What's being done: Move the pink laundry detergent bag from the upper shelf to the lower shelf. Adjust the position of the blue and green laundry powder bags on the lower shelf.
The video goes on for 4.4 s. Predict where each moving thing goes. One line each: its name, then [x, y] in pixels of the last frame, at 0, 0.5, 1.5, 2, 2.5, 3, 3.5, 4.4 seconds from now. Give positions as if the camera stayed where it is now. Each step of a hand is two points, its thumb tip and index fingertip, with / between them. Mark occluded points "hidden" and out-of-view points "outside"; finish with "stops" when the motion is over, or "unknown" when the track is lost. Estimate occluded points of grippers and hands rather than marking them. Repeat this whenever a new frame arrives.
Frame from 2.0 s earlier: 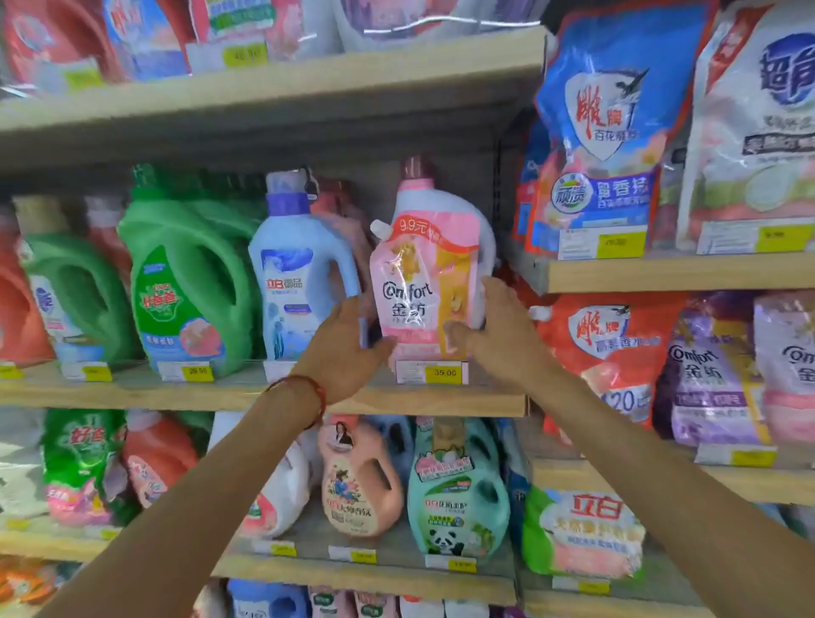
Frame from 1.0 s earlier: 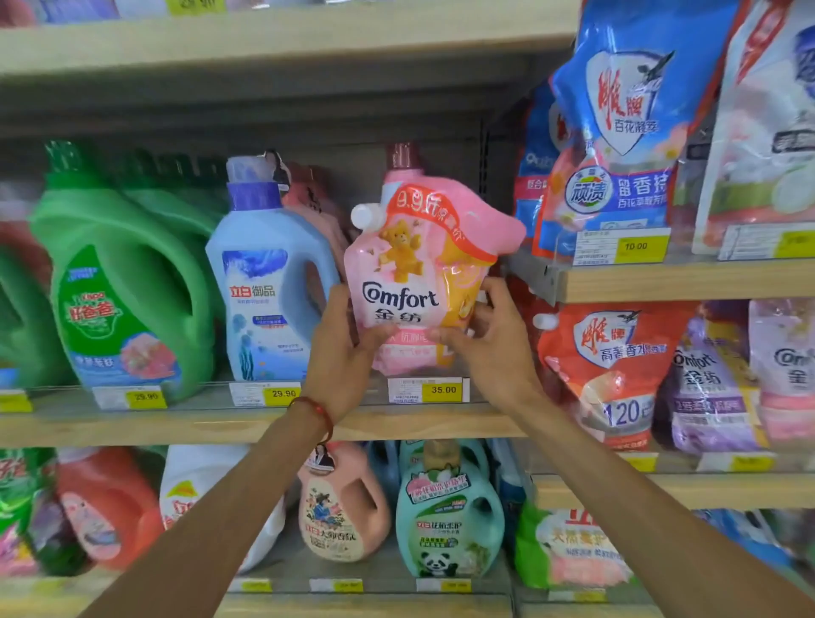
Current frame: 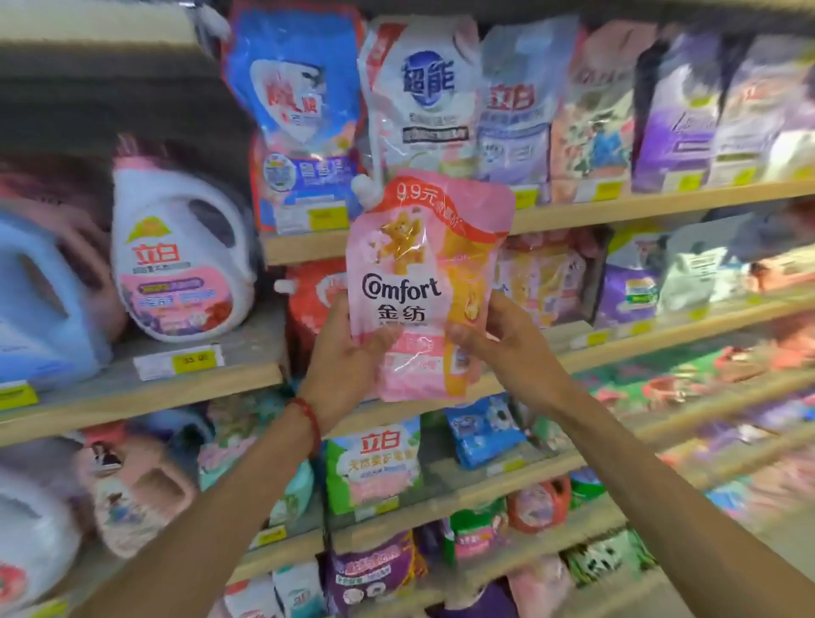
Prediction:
pink Comfort spouted pouch: [418, 288] [541, 301] [504, 299] [491, 304] stops
left hand: [391, 330]/[379, 292] [541, 325]/[520, 282] [505, 311]/[511, 284] [499, 325]/[484, 313] [495, 304]/[486, 316] [492, 306]/[483, 316] [495, 314]/[482, 301] [510, 489]/[486, 479]
right hand: [450, 321]/[451, 305] [577, 325]/[586, 306] [528, 309]/[535, 292] [522, 318]/[530, 308] [523, 309]/[528, 310] [527, 308]/[530, 310] [548, 313]/[553, 306] [562, 460]/[559, 448]

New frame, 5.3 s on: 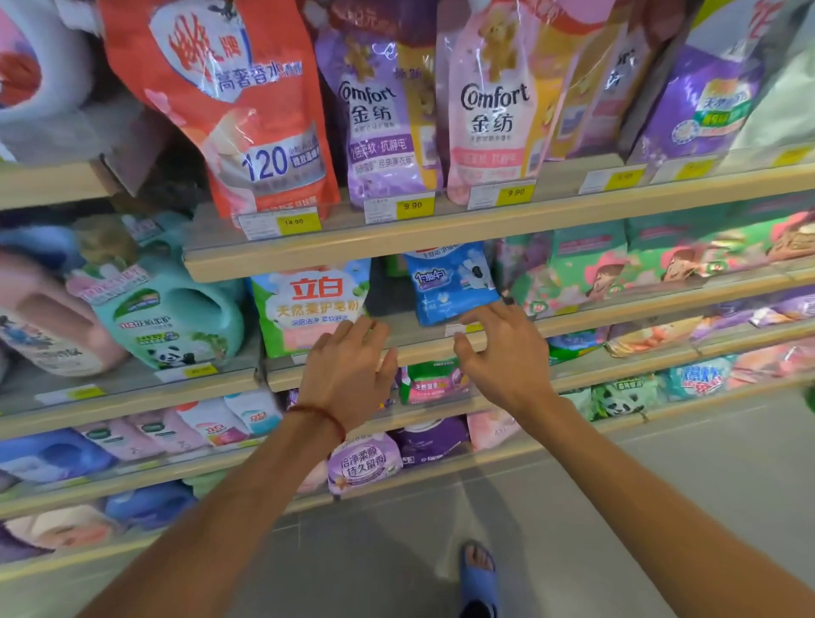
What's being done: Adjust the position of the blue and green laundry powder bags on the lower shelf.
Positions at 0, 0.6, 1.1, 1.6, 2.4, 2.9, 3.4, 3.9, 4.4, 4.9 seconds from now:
blue and white laundry powder bag: [451, 278] [451, 278] [451, 269] [449, 283] [395, 360] [275, 405] [178, 403] [209, 370] stops
left hand: [385, 353]/[376, 340] [439, 302]/[411, 283] [445, 294]/[441, 288] [439, 318]/[434, 297] [400, 388]/[390, 377] [291, 426]/[282, 438] [206, 414]/[201, 435] [225, 381]/[221, 390] [225, 379]/[217, 384] [221, 386]/[217, 399]
right hand: [461, 337]/[466, 326] [471, 297]/[487, 278] [460, 292]/[482, 276] [459, 324]/[481, 296] [431, 443]/[453, 398] [366, 400]/[372, 365] [334, 342]/[372, 305] [318, 318]/[329, 300] [323, 320]/[333, 304] [326, 308]/[343, 302]

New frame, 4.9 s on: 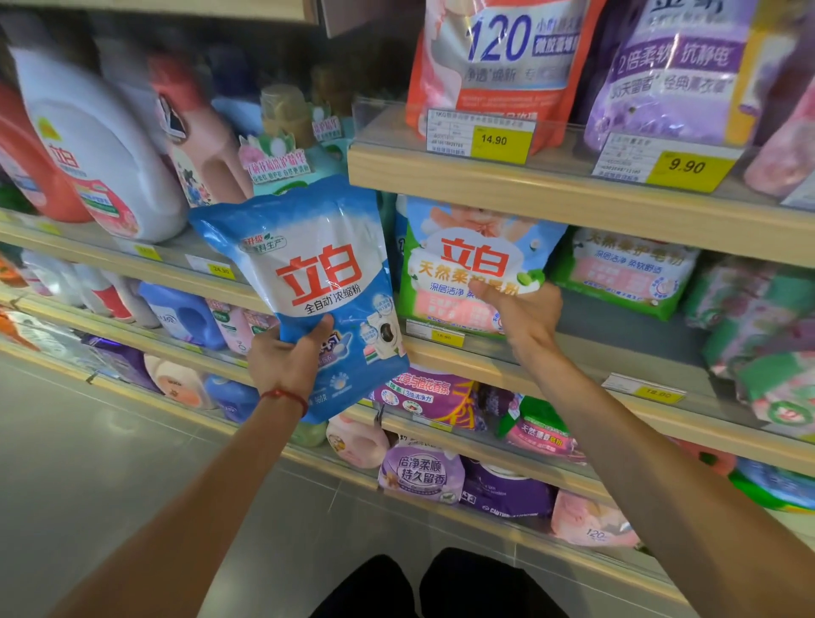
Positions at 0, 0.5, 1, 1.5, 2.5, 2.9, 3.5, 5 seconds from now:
blue and white laundry powder bag: [321, 293] [318, 295] [285, 305] [294, 332] [410, 306] [427, 269] [441, 248] [446, 252]
green and blue teddy bear laundry powder bag: [474, 268] [477, 266] [463, 293] [494, 370] [594, 414] [577, 401] [585, 352] [571, 347]
left hand: [327, 314]/[317, 326] [321, 314]/[312, 327] [292, 326]/[280, 349] [294, 354]/[281, 383] [406, 322]/[394, 328] [421, 280]/[410, 268] [437, 239]/[423, 238] [418, 289]/[402, 270]
right hand: [471, 281]/[494, 283] [475, 268]/[497, 277] [460, 303]/[484, 308] [487, 423]/[518, 412] [581, 464]/[615, 465] [564, 435]/[595, 437] [556, 388]/[585, 380] [550, 379]/[574, 372]

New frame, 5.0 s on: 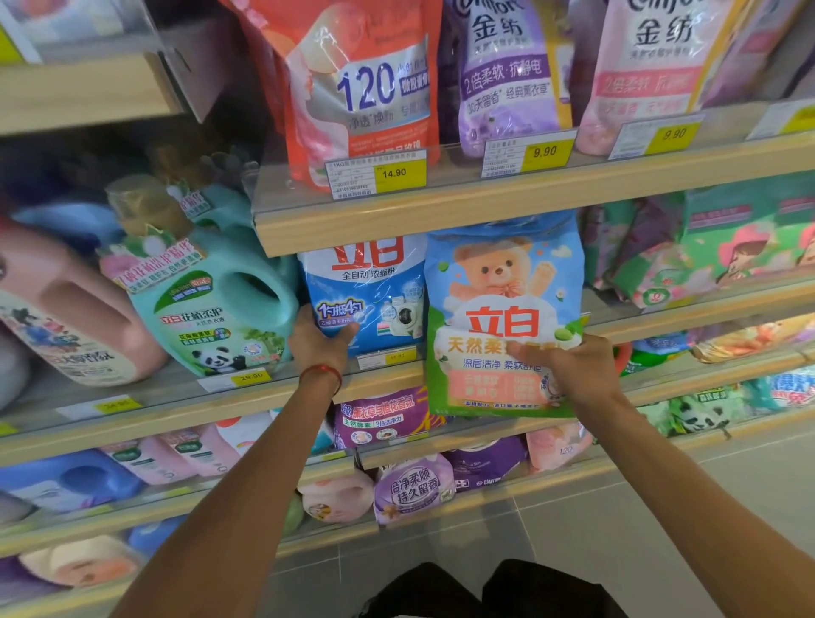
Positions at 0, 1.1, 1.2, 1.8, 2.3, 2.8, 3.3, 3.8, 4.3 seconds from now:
green and blue teddy bear laundry powder bag: [503, 316] [549, 327] [567, 321] [602, 286] [573, 256] [552, 254] [545, 253] [531, 254] [537, 252]
left hand: [355, 325]/[330, 315] [518, 373]/[490, 352] [533, 367]/[506, 345] [559, 316]/[562, 313] [537, 274]/[531, 264] [519, 267]/[520, 261] [512, 263]/[512, 258] [509, 269]/[502, 263] [526, 282]/[505, 265]
right hand: [510, 351]/[522, 336] [571, 372]/[570, 353] [600, 369]/[591, 342] [631, 322]/[629, 302] [603, 274]/[596, 266] [581, 268]/[574, 255] [572, 261]/[564, 256] [557, 263]/[550, 256] [566, 265]/[562, 260]

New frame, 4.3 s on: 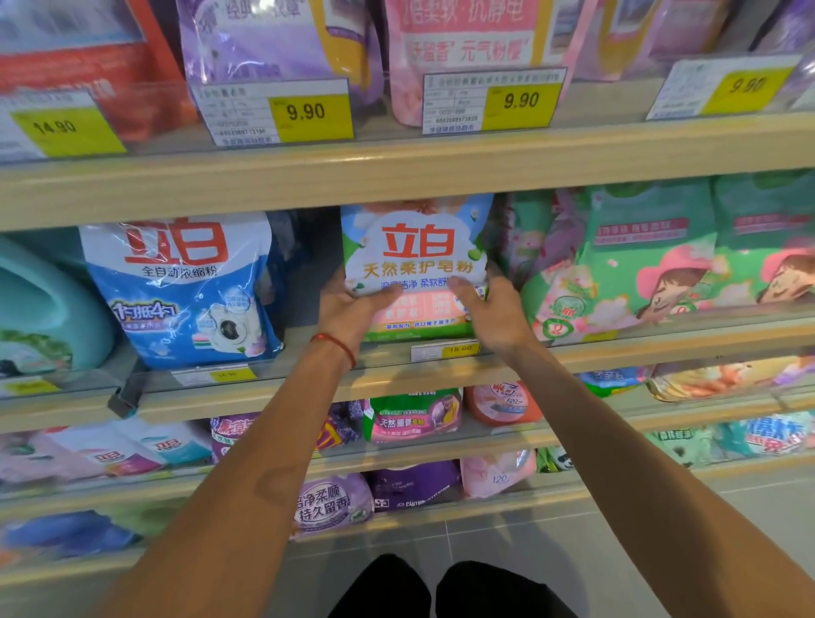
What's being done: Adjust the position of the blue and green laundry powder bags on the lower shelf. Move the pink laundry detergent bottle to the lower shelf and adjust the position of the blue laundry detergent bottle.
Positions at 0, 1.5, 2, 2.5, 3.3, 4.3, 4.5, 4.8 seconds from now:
blue and white laundry powder bag: [182, 280] [182, 280] [182, 280] [182, 280] [200, 287] stops
green and blue teddy bear laundry powder bag: [416, 257] [415, 257] [427, 284] stops
left hand: [402, 294]/[383, 270] [405, 284]/[378, 265] [332, 324]/[298, 303] [181, 339]/[123, 315] [196, 334]/[154, 323] [2, 404]/outside outside outside
right hand: [453, 277]/[458, 270] [438, 282]/[446, 271] [416, 321]/[442, 297] [223, 330]/[267, 297] [226, 318]/[256, 296] [119, 380]/[167, 344] outside/[45, 372] outside

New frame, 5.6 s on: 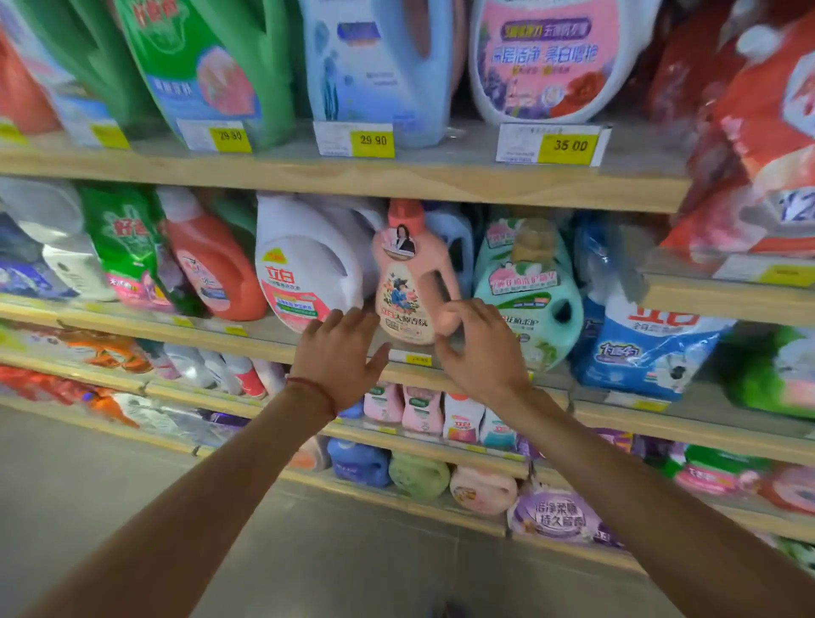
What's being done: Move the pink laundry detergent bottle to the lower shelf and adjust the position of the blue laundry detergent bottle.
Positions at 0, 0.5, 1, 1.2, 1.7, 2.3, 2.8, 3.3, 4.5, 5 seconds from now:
peach-pink detergent bottle with floral label: [415, 280] [415, 280] [410, 287] [407, 287] [405, 289] [397, 338] [460, 317] [524, 122] outside outside
left hand: [384, 347]/[368, 330] [365, 316]/[357, 301] [360, 319]/[355, 303] [369, 315]/[361, 287] [382, 309]/[380, 274] [384, 324]/[371, 278] [437, 279]/[427, 225] [492, 27]/outside outside outside
right hand: [441, 341]/[451, 315] [410, 286]/[443, 270] [401, 287]/[415, 288] [396, 296]/[412, 293] [394, 298]/[417, 297] [391, 316]/[428, 287] [462, 280]/[507, 238] [527, 15]/[578, 51] outside outside

